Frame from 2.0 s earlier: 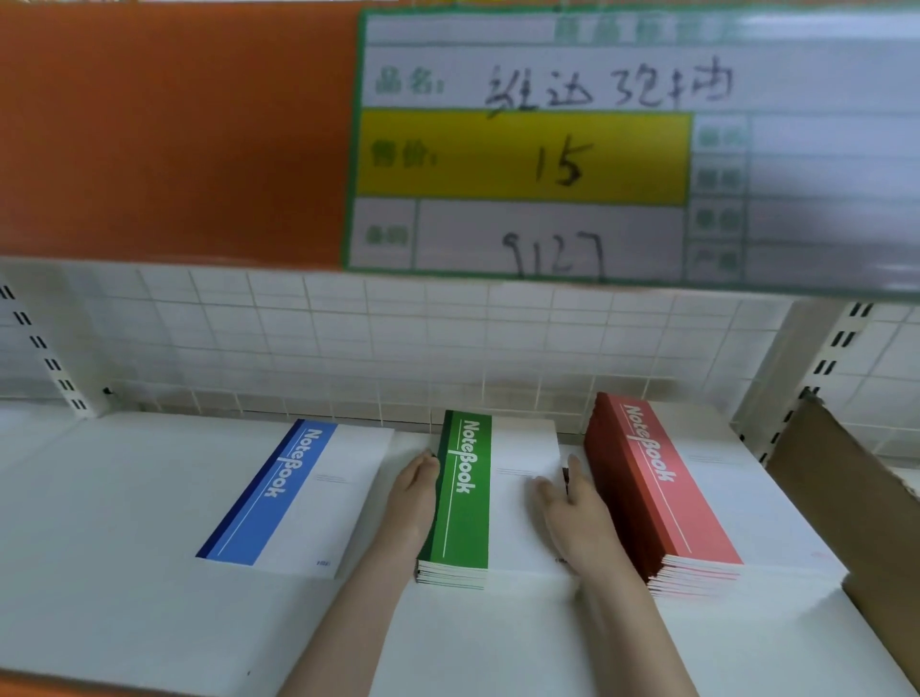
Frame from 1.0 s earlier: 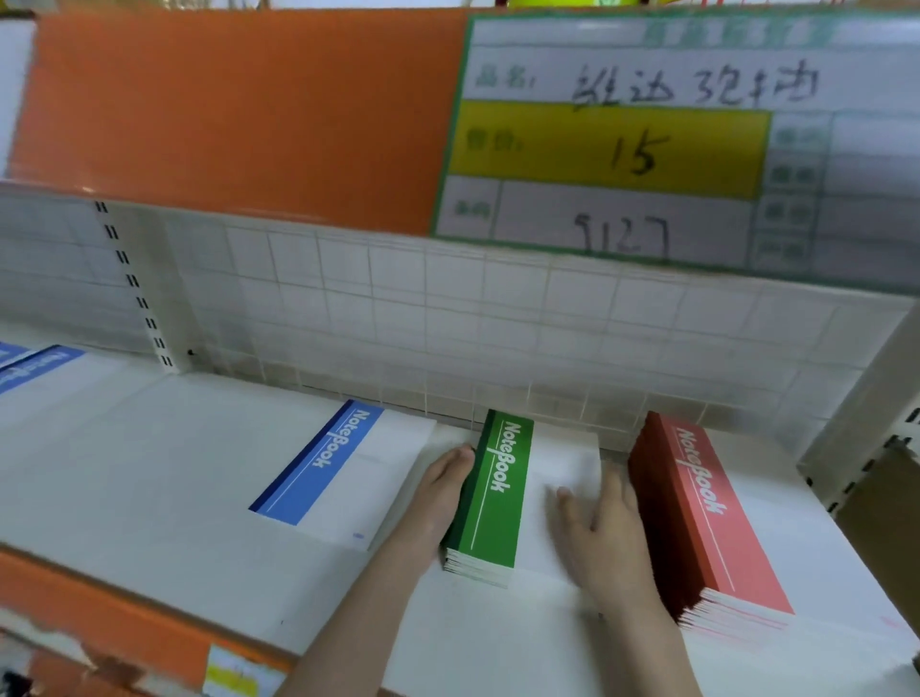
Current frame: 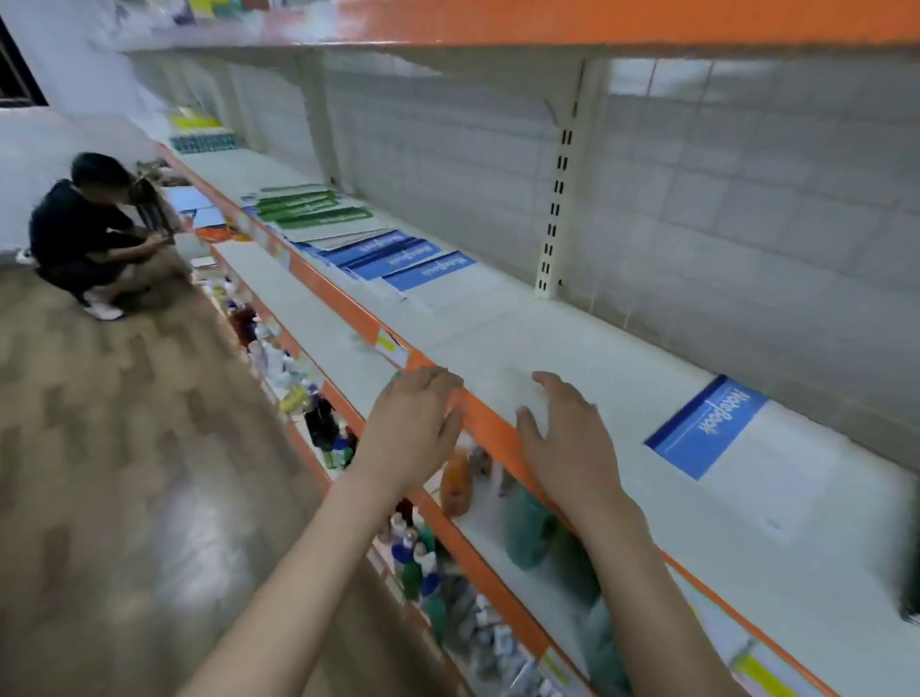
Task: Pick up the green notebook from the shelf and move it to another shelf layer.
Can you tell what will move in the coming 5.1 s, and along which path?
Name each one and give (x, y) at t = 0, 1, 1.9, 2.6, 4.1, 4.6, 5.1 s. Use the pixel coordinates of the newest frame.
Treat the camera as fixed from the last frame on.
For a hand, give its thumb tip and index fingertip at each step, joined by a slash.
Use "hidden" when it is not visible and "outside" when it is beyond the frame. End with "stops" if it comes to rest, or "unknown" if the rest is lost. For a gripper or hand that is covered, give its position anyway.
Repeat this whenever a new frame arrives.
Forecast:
left hand: (456, 403)/(460, 373) (234, 296)/(230, 284) (279, 218)/(283, 207) (272, 200)/(282, 193) (320, 210)/(336, 203) stops
right hand: (524, 402)/(534, 367) (274, 287)/(284, 261) (297, 220)/(311, 204) (287, 198)/(304, 190) (323, 207)/(330, 210) stops

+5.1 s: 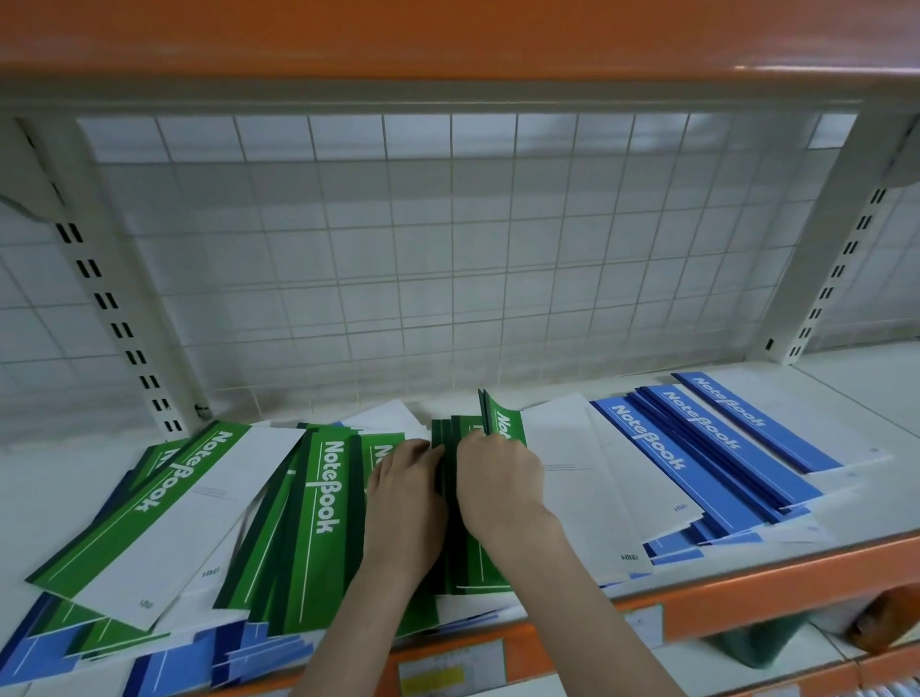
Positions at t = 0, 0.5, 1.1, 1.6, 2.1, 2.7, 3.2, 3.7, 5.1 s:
bunch of green and white notebooks: (549, 489) (548, 492) (545, 490) (485, 489) (465, 432) (452, 420) (576, 448) outside outside
left hand: (427, 479)/(445, 435) (430, 477)/(445, 440) (429, 467)/(445, 448) (433, 433)/(464, 454) (422, 436)/(401, 429) (457, 445)/(428, 423) (542, 402)/(544, 409) (907, 474)/(899, 486) outside
right hand: (487, 456)/(477, 443) (464, 473)/(473, 446) (470, 457)/(468, 453) (434, 429)/(425, 377) (511, 400)/(518, 414) (517, 430)/(495, 424) (659, 445)/(648, 474) outside outside

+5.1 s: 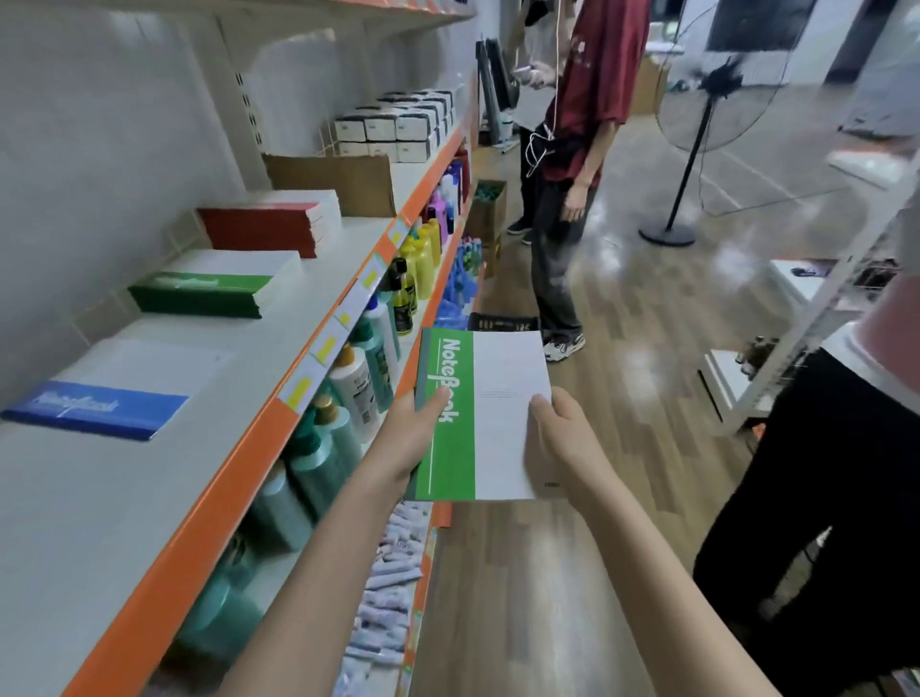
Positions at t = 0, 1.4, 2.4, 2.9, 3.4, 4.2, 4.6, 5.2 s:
bunch of green and white notebooks: (484, 414) (293, 297) (225, 299) (213, 309) (210, 310) (214, 310) (200, 305) (200, 305)
left hand: (444, 386)/(450, 379) (248, 260)/(253, 271) (193, 277)/(216, 287) (186, 280)/(203, 294) (188, 276)/(198, 284) (179, 278)/(205, 286) (170, 276)/(149, 279) outside
right hand: (537, 394)/(521, 398) (327, 233)/(316, 240) (246, 235)/(234, 238) (243, 247)/(240, 252) (237, 253)/(233, 259) (229, 250)/(222, 243) (212, 247)/(194, 243) (53, 465)/outside

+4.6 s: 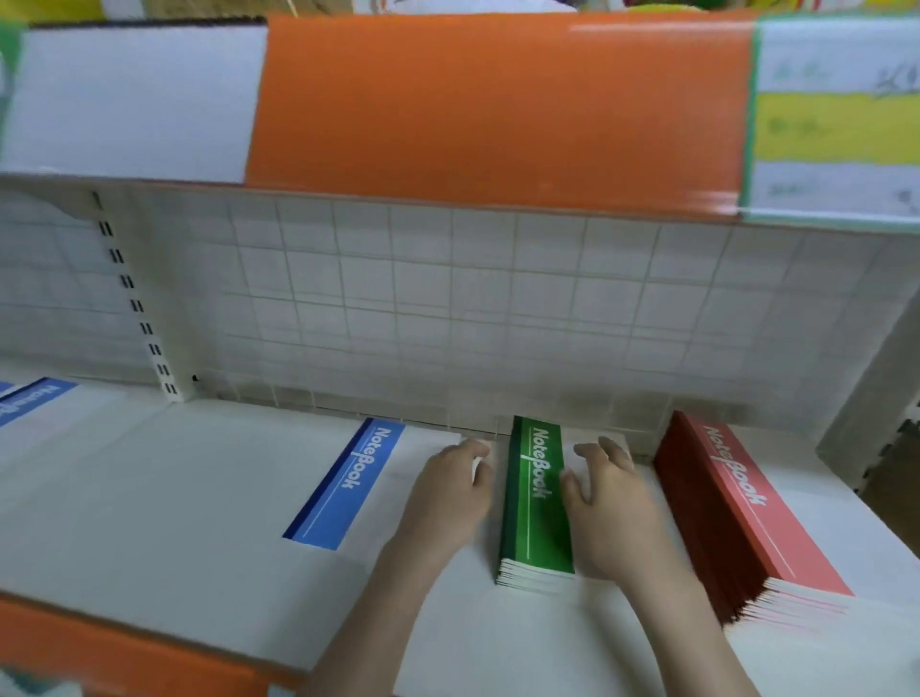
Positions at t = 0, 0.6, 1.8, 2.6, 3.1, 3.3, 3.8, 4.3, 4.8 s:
left hand: (484, 453)/(487, 436) (81, 507)/(84, 480) outside outside outside outside outside outside outside
right hand: (566, 468)/(575, 444) (162, 499)/(188, 456) outside outside outside outside outside outside outside

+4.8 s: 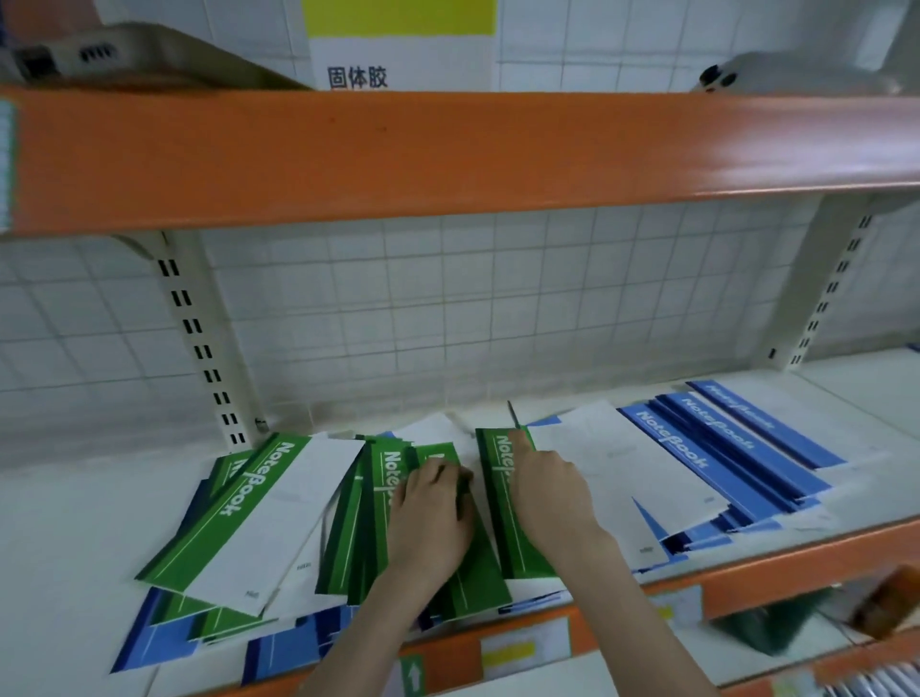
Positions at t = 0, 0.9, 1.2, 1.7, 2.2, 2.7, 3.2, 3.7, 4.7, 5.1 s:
bunch of green and white notebooks: (575, 496) (569, 493) (526, 515) (511, 517) (515, 516) (517, 509) (515, 511) (472, 427) (467, 436) (600, 506)
left hand: (465, 486)/(471, 461) (441, 488)/(443, 450) (412, 498)/(425, 450) (418, 480)/(423, 450) (421, 477)/(419, 448) (413, 478)/(423, 452) (451, 463)/(439, 449) (427, 420)/(421, 386) (450, 447)/(430, 430) (538, 463)/(557, 480)
right hand: (528, 464)/(517, 428) (504, 465)/(505, 402) (472, 466)/(469, 473) (435, 505)/(440, 481) (443, 510)/(438, 469) (448, 478)/(438, 454) (448, 509)/(439, 422) (527, 422)/(529, 398) (505, 445)/(491, 440) (656, 507)/(638, 502)

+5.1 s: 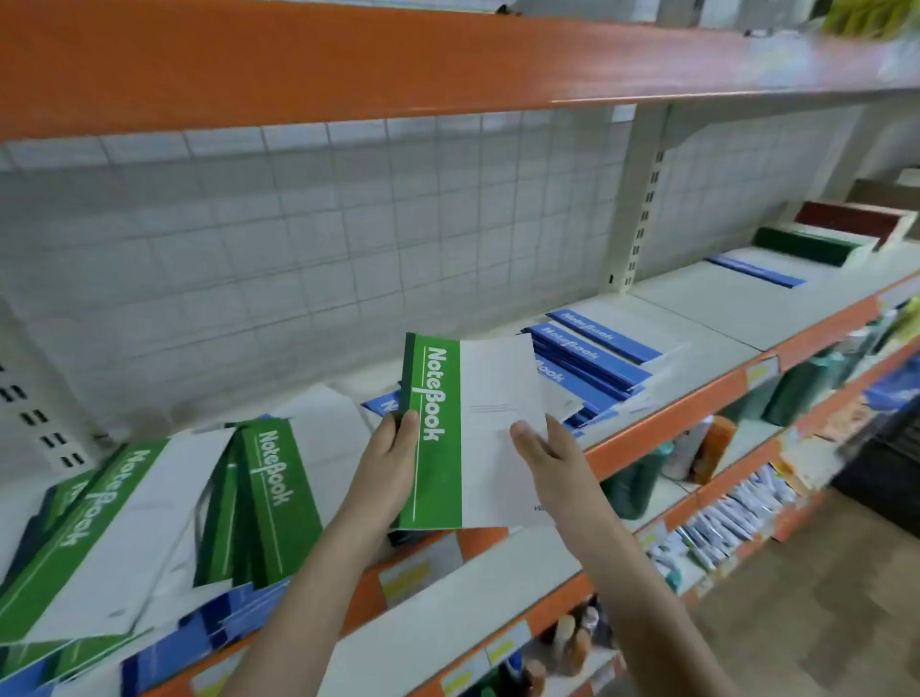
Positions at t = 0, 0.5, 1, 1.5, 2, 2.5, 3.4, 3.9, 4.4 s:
bunch of green and white notebooks: (476, 431) (840, 521) outside outside outside outside outside outside (894, 241)
left hand: (412, 405)/(431, 416) (769, 461)/(781, 466) outside outside outside outside outside (918, 234)/outside (884, 231)/(867, 243)
right hand: (517, 418)/(504, 419) (896, 539)/(880, 532) outside outside outside outside outside outside (900, 229)/(895, 232)

